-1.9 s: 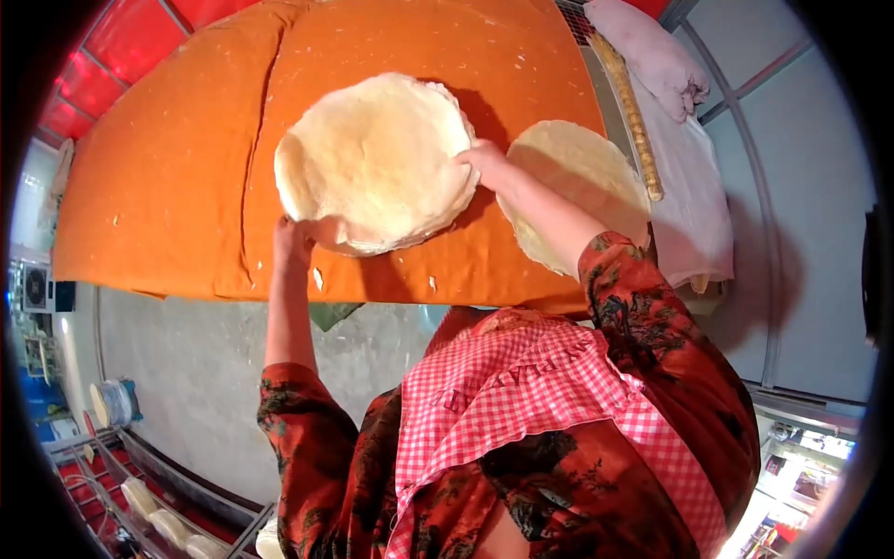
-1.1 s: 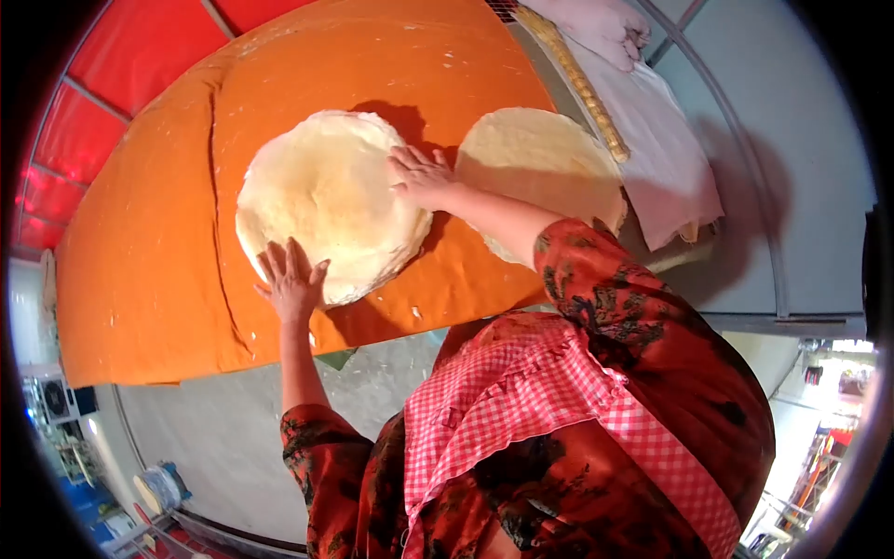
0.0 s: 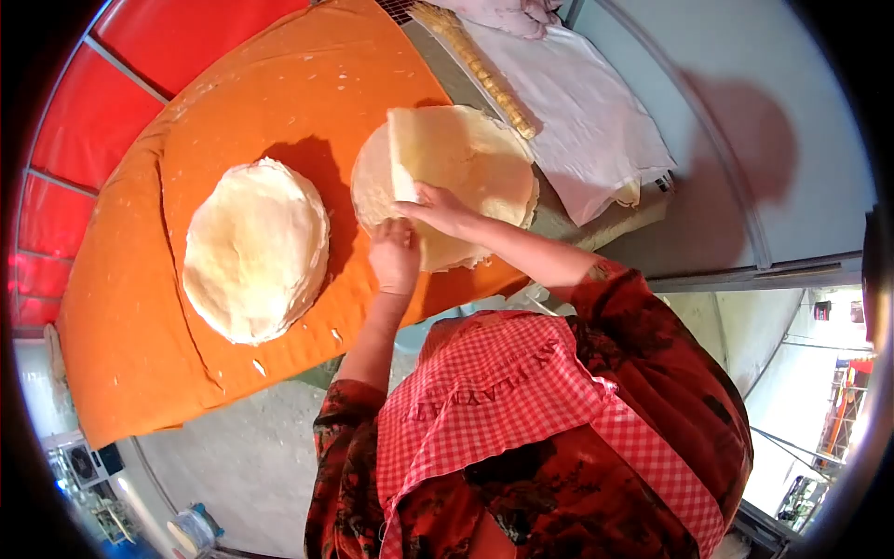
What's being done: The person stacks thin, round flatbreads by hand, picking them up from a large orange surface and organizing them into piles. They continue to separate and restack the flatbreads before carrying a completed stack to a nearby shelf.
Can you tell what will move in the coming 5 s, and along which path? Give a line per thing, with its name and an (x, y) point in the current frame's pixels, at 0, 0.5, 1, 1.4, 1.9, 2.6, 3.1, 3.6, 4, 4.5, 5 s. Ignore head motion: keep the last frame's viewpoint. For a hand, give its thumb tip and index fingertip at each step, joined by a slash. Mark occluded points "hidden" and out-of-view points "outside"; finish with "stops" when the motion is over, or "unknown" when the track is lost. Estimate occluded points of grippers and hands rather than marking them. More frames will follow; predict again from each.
thin round flatbread: (458, 179) (461, 87) (446, 192) (435, 163) (458, 198) (474, 121) (443, 232) (444, 235) (443, 234) (440, 222) (442, 223)
left hand: (408, 231)/(403, 230) (388, 238)/(381, 242) (393, 253)/(392, 251) (393, 244)/(393, 240) (392, 285)/(394, 280) (381, 224)/(362, 201) (369, 271)/(367, 266) (375, 288)/(373, 290) (376, 287)/(375, 295) (375, 278)/(371, 282) (394, 314)/(393, 321)
right hand: (406, 208)/(411, 194) (404, 81)/(386, 77) (382, 247)/(391, 218) (366, 120)/(365, 104) (518, 168)/(507, 150) (356, 63)/(356, 54) (516, 199)/(522, 197) (519, 205)/(531, 194) (522, 206)/(529, 197) (518, 196)/(527, 191) (512, 189)/(511, 189)

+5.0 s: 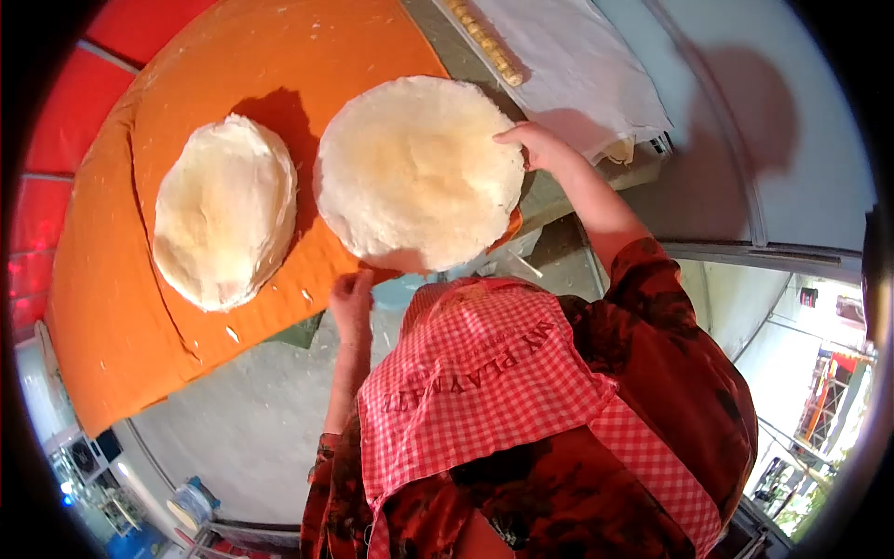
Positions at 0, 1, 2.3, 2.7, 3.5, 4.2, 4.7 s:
thin round flatbread: (419, 173) (418, 172) (393, 153) (400, 171) (137, 201) (199, 228) (202, 226)
left hand: (365, 272)/(365, 279) (409, 316)/(404, 317) (364, 229)/(361, 228) (352, 246)/(364, 233) (92, 283)/(99, 259) (183, 298)/(187, 298) (174, 259)/(152, 246)
right hand: (494, 137)/(494, 138) (490, 125)/(485, 125) (462, 212)/(450, 212) (485, 145)/(473, 147) (174, 62)/(182, 41) (247, 194)/(253, 188) (235, 208)/(230, 173)

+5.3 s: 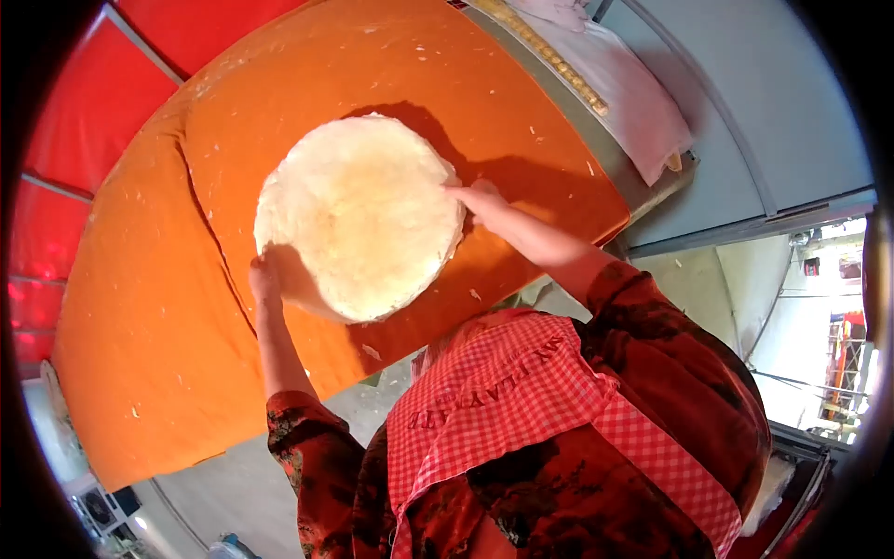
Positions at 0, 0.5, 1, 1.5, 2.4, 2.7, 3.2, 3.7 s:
thick stack of flatbreads: (359, 218) (365, 214) (351, 220) (341, 222) (350, 213) (359, 215) (503, 300) (583, 523)
left hand: (269, 250)/(270, 254) (270, 242)/(280, 242) (272, 245)/(276, 246) (264, 237)/(278, 231) (261, 236)/(284, 229) (268, 237)/(287, 233) (532, 286)/(542, 288) (623, 489)/(615, 488)
right hand: (444, 188)/(456, 200) (444, 182)/(438, 192) (433, 183)/(425, 186) (430, 180)/(420, 181) (439, 194)/(428, 189) (440, 193)/(433, 194) (552, 318)/(543, 298) (568, 556)/(573, 547)

